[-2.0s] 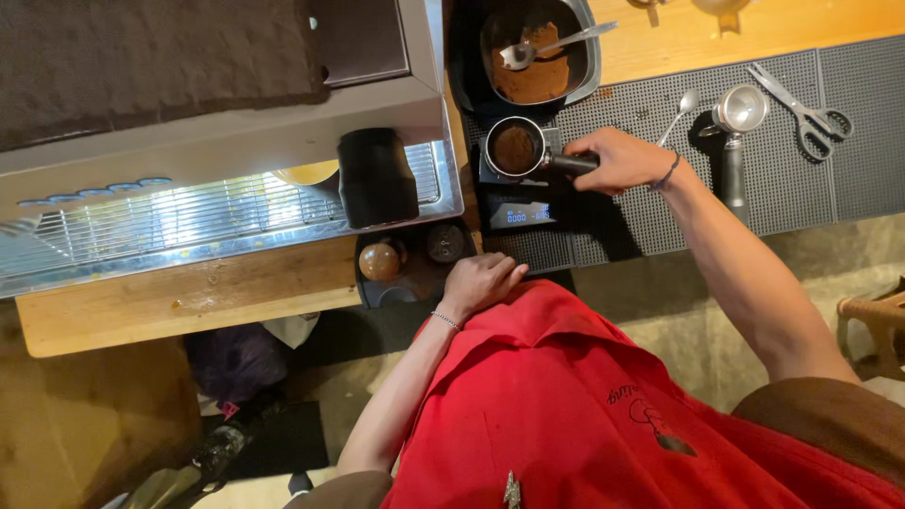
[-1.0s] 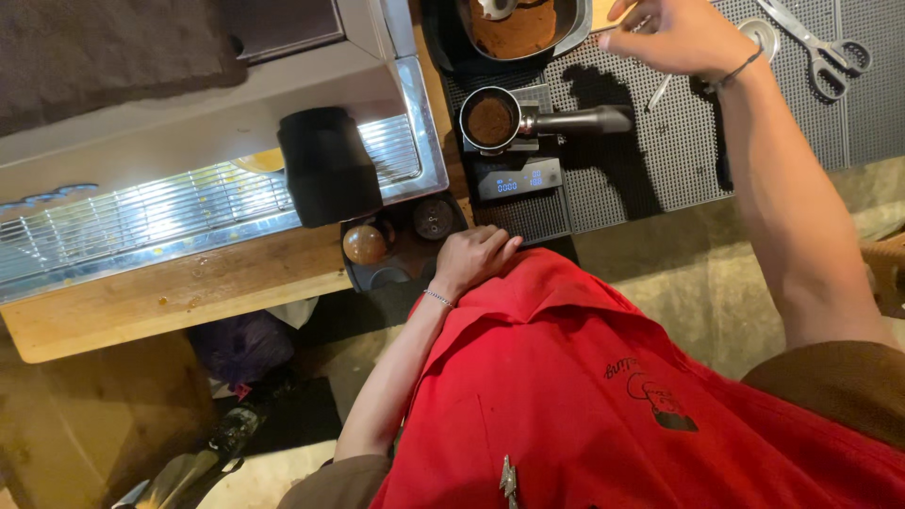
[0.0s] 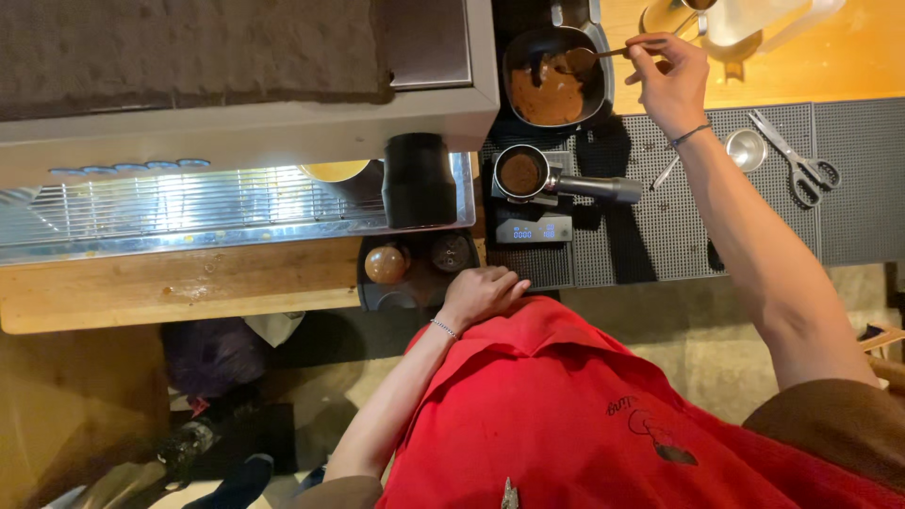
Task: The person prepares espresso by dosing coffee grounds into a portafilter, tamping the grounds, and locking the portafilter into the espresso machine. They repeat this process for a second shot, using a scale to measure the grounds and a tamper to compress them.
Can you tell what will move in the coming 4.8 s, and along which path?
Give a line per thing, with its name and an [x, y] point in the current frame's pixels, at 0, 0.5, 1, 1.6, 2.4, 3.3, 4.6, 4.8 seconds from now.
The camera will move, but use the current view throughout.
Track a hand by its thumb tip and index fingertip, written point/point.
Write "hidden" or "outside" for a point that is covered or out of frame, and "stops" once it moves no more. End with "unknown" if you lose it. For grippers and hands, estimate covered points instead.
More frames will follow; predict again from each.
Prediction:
large metal spoon: [608, 54] [582, 69] [578, 124] [569, 145] [559, 149] [583, 66] [591, 78] [585, 77]
right hand: [631, 46]/[627, 47] [617, 49]/[609, 59] [636, 99]/[634, 97] [620, 121]/[616, 121] [628, 128]/[624, 127] [616, 45]/[617, 59] [651, 48]/[645, 40] [636, 42]/[639, 42]

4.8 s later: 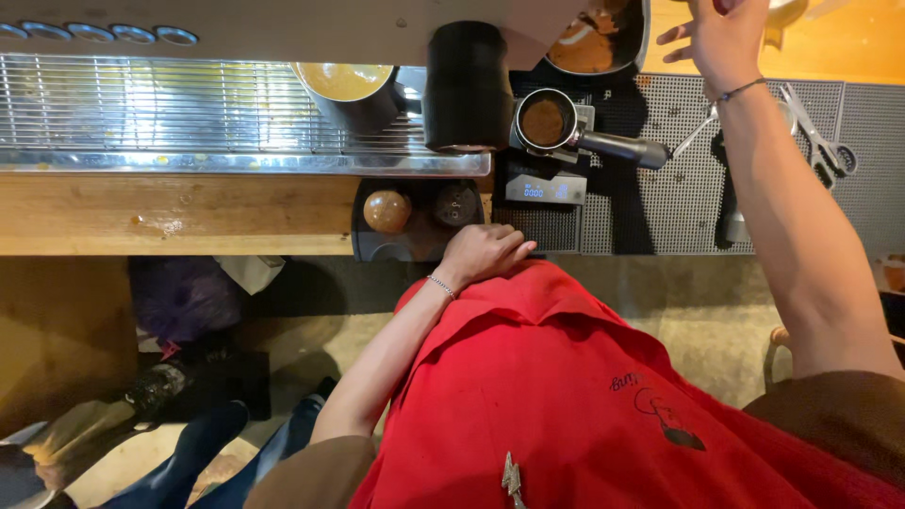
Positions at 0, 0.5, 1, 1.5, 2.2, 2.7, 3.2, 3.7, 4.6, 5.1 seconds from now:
black-handled portafilter: [578, 136] [578, 136] [578, 136] [578, 136] [578, 136] [578, 136] [578, 136] [577, 140] [471, 274] [462, 282]
metal dosing ring: [546, 119] [546, 119] [546, 119] [546, 119] [546, 119] [546, 119] [546, 119] [546, 119] [465, 247] [461, 258]
large metal spoon: [639, 7] [619, 7] [634, 63] [623, 42] [611, 19] [652, 55] [606, 33] [616, 28] hidden hidden
left hand: [533, 246]/[508, 250] [533, 245]/[508, 250] [534, 246]/[509, 251] [534, 245]/[509, 250] [533, 246]/[509, 249] [532, 246]/[509, 250] [533, 244]/[509, 250] [537, 248]/[514, 254] [408, 313]/[395, 319] [392, 330]/[382, 334]
right hand: outside outside/[645, 1] [691, 47]/[684, 45] [727, 9]/[725, 8] [662, 7]/[657, 4] [721, 35]/[707, 40] [726, 20]/[714, 8] [611, 165]/[616, 139] [466, 291]/[470, 316] [463, 297]/[463, 309]

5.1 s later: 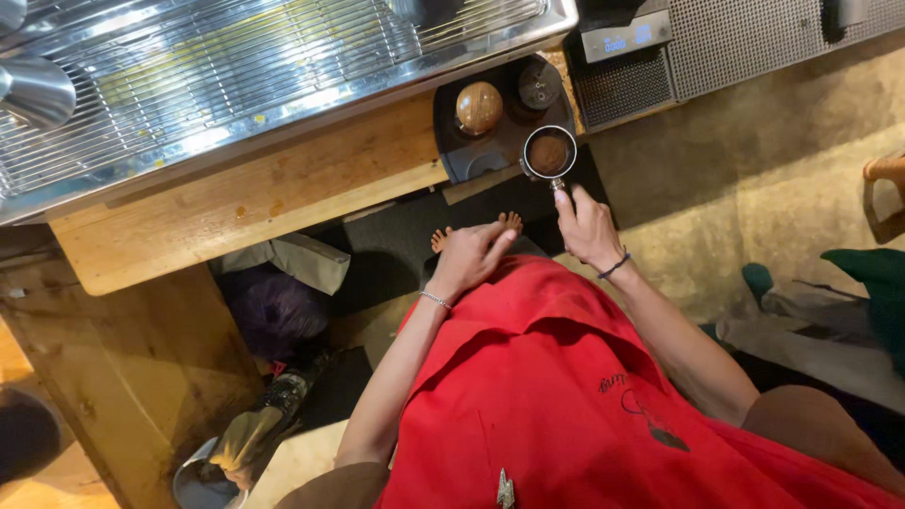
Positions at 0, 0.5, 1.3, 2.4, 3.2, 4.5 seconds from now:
metal dosing ring: [550, 151] [549, 158] [597, 125] [605, 92] stops
black round coffee distributor: [537, 85] [537, 85] [537, 85] [555, 154] [548, 159] [542, 98]
left hand: [516, 233]/[504, 244] [571, 214]/[573, 229] [566, 212]/[568, 229] [565, 215]/[566, 233] [559, 215]/[559, 236] [557, 210]/[554, 234]
right hand: [564, 191]/[565, 207] [534, 193]/[553, 115] [580, 160]/[590, 93] [568, 175]/[536, 137] [556, 185]/[532, 158] [531, 121]/[534, 80]

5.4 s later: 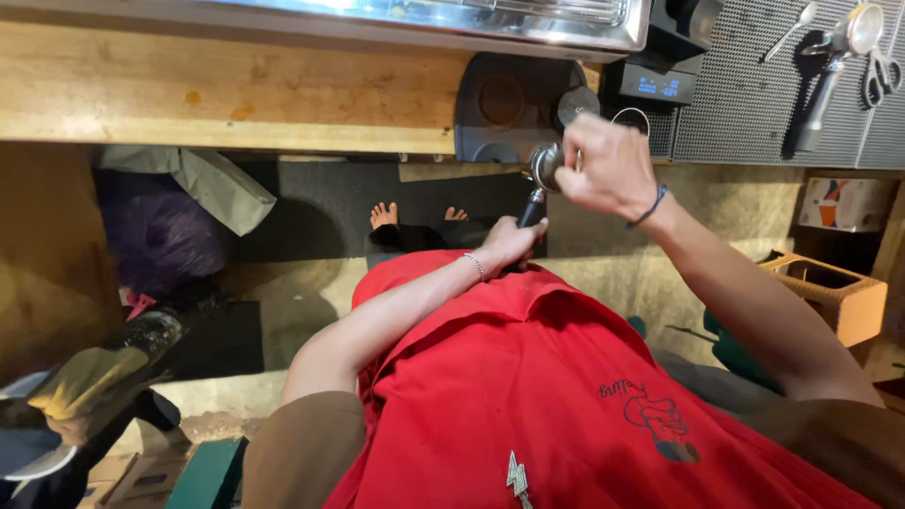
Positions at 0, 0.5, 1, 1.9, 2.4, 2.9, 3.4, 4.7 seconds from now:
black-handled portafilter: [539, 191] [542, 198] [546, 197] [541, 196] [428, 166] outside outside outside
wooden-handled tamper: [560, 163] [560, 157] [566, 126] [522, 84] stops
left hand: [547, 227]/[540, 244] [551, 229]/[544, 248] [555, 222]/[543, 243] [550, 244]/[515, 165] [484, 206]/[467, 209] [10, 117]/[103, 170] outside outside
right hand: [563, 172]/[579, 165] [561, 167]/[573, 167] [575, 137]/[565, 108] [521, 233]/[521, 233] [438, 249]/[440, 260] outside outside outside

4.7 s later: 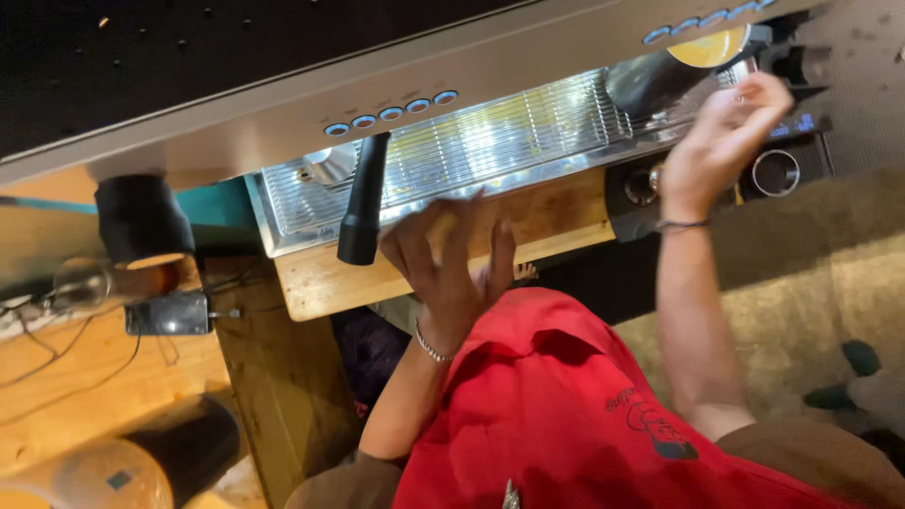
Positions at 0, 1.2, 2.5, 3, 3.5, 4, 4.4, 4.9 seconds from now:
metal dosing ring: [775, 173] [775, 173] [775, 173] [775, 173] [775, 173] [775, 173] [859, 176] outside
dark metal pitcher: [679, 68] [637, 78] [419, 133] [429, 160] stops
left hand: [501, 216]/[481, 200] [449, 175]/[375, 131] [443, 179]/[388, 154] [564, 298]/[547, 210] [724, 306]/[742, 229] [768, 218]/[792, 185] [855, 204]/[852, 194] outside/[903, 91]
right hand: [737, 94]/[744, 81] [699, 80]/[702, 56] [451, 161]/[451, 145] [539, 207]/[522, 163] [735, 261]/[670, 221] [810, 289]/[791, 267] outside outside

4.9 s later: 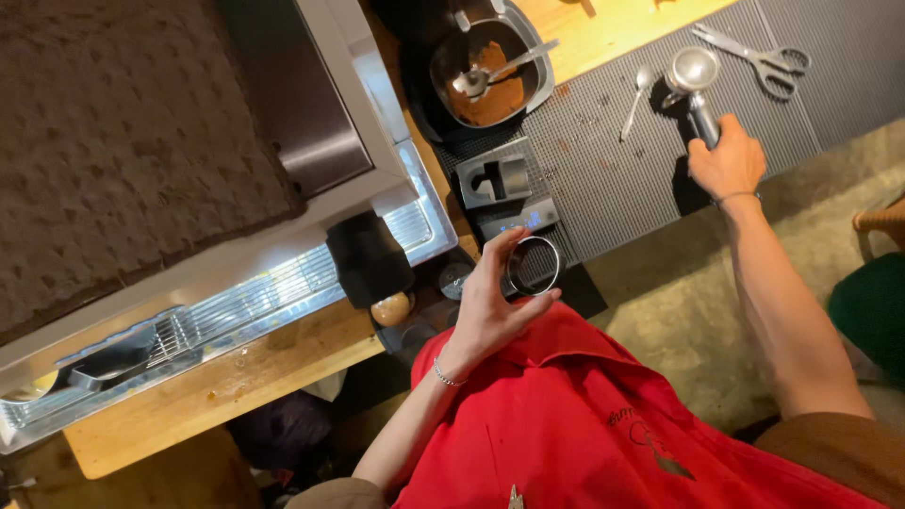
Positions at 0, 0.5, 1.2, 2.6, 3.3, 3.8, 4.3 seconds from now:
black-handled portafilter: [696, 96] [600, 169] [519, 170] [510, 178] stops
metal dosing ring: [533, 266] [577, 166] [486, 168] [479, 180] stops
left hand: [554, 293]/[521, 233] [596, 190]/[571, 109] [550, 243]/[548, 239] [542, 264]/[561, 228] stops
right hand: [703, 142]/[715, 139] [625, 185]/[633, 163] [551, 182]/[549, 161] [560, 143]/[555, 122] [560, 145]/[555, 128] stops

